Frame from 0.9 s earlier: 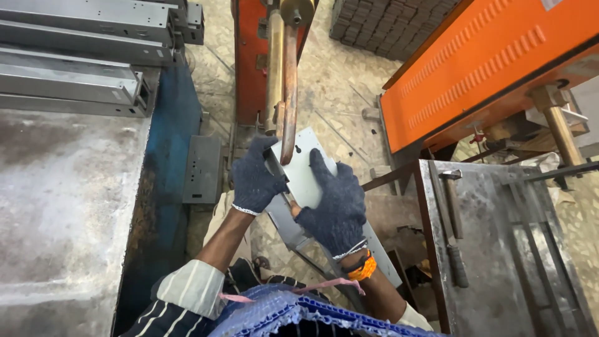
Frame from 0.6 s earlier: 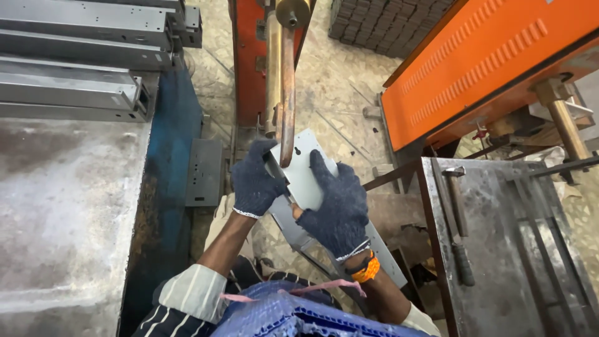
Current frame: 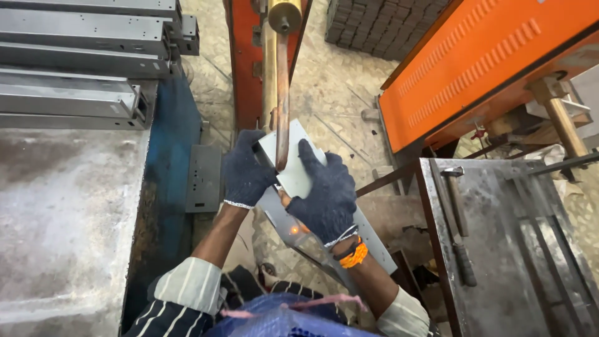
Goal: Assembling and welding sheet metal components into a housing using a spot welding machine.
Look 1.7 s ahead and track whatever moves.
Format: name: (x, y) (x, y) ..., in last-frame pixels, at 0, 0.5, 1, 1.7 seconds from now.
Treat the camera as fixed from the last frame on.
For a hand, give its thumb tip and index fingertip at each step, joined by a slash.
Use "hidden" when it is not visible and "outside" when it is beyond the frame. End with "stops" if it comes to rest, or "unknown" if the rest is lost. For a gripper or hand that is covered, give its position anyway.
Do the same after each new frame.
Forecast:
grey sheet metal housing: (316, 195) (324, 192) (331, 191) (320, 206)
left hand: (285, 162)/(263, 134) (290, 182)/(270, 142) (294, 184)/(268, 151) (291, 184)/(272, 143)
right hand: (282, 193)/(307, 141) (297, 195)/(310, 142) (305, 199)/(309, 147) (298, 205)/(314, 151)

